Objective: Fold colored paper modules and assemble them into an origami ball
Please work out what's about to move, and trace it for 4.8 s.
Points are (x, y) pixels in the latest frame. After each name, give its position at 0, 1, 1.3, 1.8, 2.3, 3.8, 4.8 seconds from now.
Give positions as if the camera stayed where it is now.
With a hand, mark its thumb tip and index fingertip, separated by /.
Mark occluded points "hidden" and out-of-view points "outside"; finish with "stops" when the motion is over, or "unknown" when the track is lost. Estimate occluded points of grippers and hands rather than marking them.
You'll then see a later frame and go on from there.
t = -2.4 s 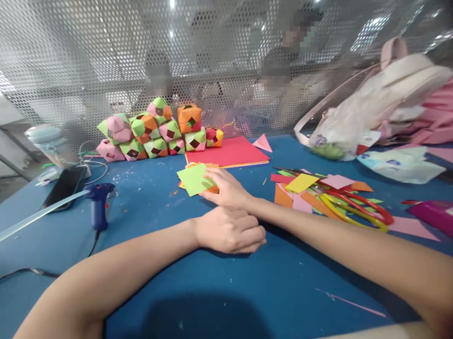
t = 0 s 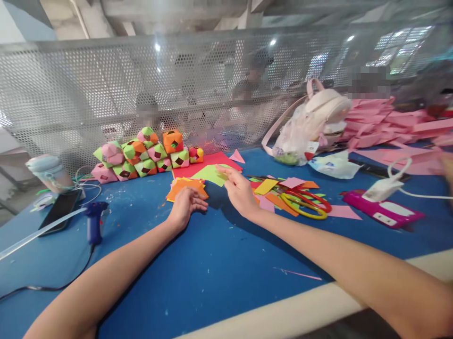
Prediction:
green square paper sheet: (213, 174) (218, 218) (221, 223) (218, 224) stops
left hand: (195, 189)/(201, 193) (202, 212)/(208, 209) (201, 215)/(207, 215) (197, 216)/(200, 218) stops
right hand: (226, 182)/(215, 169) (222, 202)/(220, 205) (229, 208)/(228, 213) (229, 222)/(227, 229) (232, 226)/(231, 235) (234, 231)/(238, 243) (235, 239)/(236, 247)

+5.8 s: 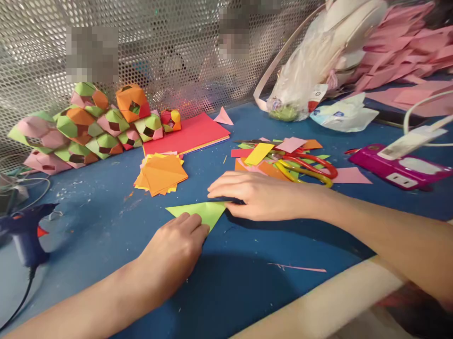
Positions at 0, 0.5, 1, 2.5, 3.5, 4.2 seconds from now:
left hand: (199, 238)/(204, 243) (197, 238)/(204, 239) (199, 237)/(201, 243) (194, 238)/(192, 236) (195, 241)/(177, 231) (190, 209)/(196, 206)
right hand: (227, 200)/(212, 202) (233, 201)/(229, 203) (238, 194)/(244, 201) (236, 211)/(233, 216) (243, 219)/(233, 220) (223, 200)/(209, 193)

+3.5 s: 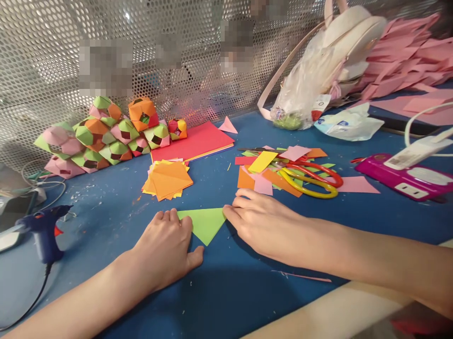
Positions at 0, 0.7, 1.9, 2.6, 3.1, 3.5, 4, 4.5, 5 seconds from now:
green square paper sheet: (205, 222) (209, 218) (228, 161) (207, 202) (208, 212) (209, 216) stops
left hand: (199, 245)/(183, 234) (195, 214)/(201, 211) (214, 220)/(209, 191) (186, 197)/(187, 193) (184, 209)/(190, 197) (184, 211)/(190, 213) (184, 211)/(188, 216) stops
right hand: (247, 225)/(237, 226) (227, 206)/(213, 199) (234, 157)/(233, 149) (219, 194)/(207, 186) (226, 203)/(211, 195) (214, 205)/(201, 196) (223, 210)/(219, 220) (221, 218)/(224, 222) (225, 216)/(231, 222)

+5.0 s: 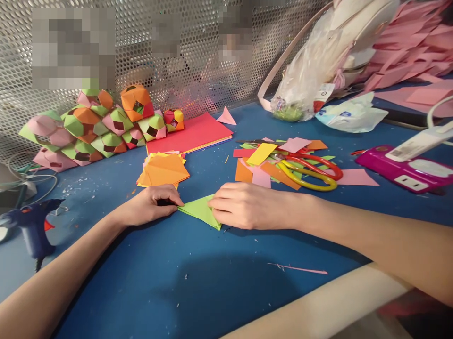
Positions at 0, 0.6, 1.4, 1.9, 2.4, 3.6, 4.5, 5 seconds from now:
green square paper sheet: (202, 210) (203, 210) (204, 209) (205, 210) (205, 210) (211, 215) (209, 210) (210, 209)
left hand: (178, 208)/(184, 209) (178, 208)/(184, 209) (177, 208)/(183, 209) (174, 210)/(182, 210) (181, 204)/(183, 210) (212, 224)/(205, 228) (210, 227)/(190, 221) (208, 227)/(186, 220)
right hand: (221, 210)/(227, 216) (224, 212)/(229, 218) (228, 215)/(231, 222) (224, 229)/(232, 229) (225, 227)/(233, 229) (222, 227)/(216, 216) (224, 193)/(215, 194) (239, 200)/(237, 205)

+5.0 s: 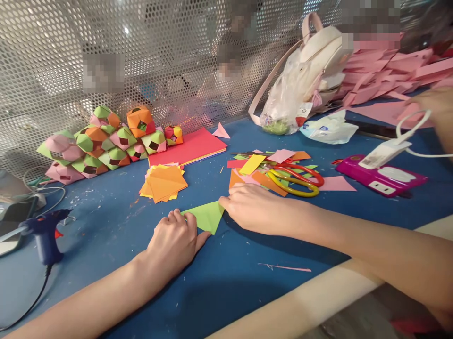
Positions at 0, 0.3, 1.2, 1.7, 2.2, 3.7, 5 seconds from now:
green square paper sheet: (208, 216) (207, 216) (204, 204) (203, 212) (206, 222) (199, 212) (203, 216)
left hand: (206, 232)/(186, 227) (192, 226)/(189, 216) (188, 200)/(184, 193) (183, 213)/(192, 195) (183, 215)/(197, 202) (186, 205)/(182, 203) (190, 210)/(192, 205)
right hand: (234, 207)/(232, 212) (230, 202)/(229, 208) (216, 200)/(205, 171) (219, 206)/(196, 185) (222, 206)/(200, 200) (212, 205)/(199, 180) (209, 200)/(199, 189)

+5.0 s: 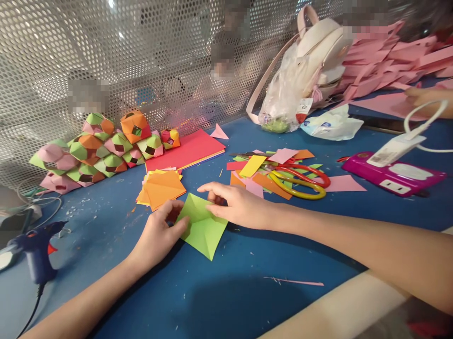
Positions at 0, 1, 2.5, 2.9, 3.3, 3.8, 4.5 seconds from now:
green square paper sheet: (202, 225) (192, 214) (198, 223) (202, 223) (204, 234) (202, 238) (200, 213)
left hand: (188, 219)/(190, 214) (184, 212)/(182, 201) (191, 216)/(185, 211) (185, 220)/(189, 216) (185, 226)/(195, 217) (183, 228)/(194, 223) (181, 207)/(173, 192)
right hand: (208, 207)/(197, 195) (207, 186)/(208, 181) (205, 211)/(198, 196) (209, 212)/(198, 200) (213, 219)/(194, 212) (214, 222)/(198, 222) (207, 208)/(211, 208)

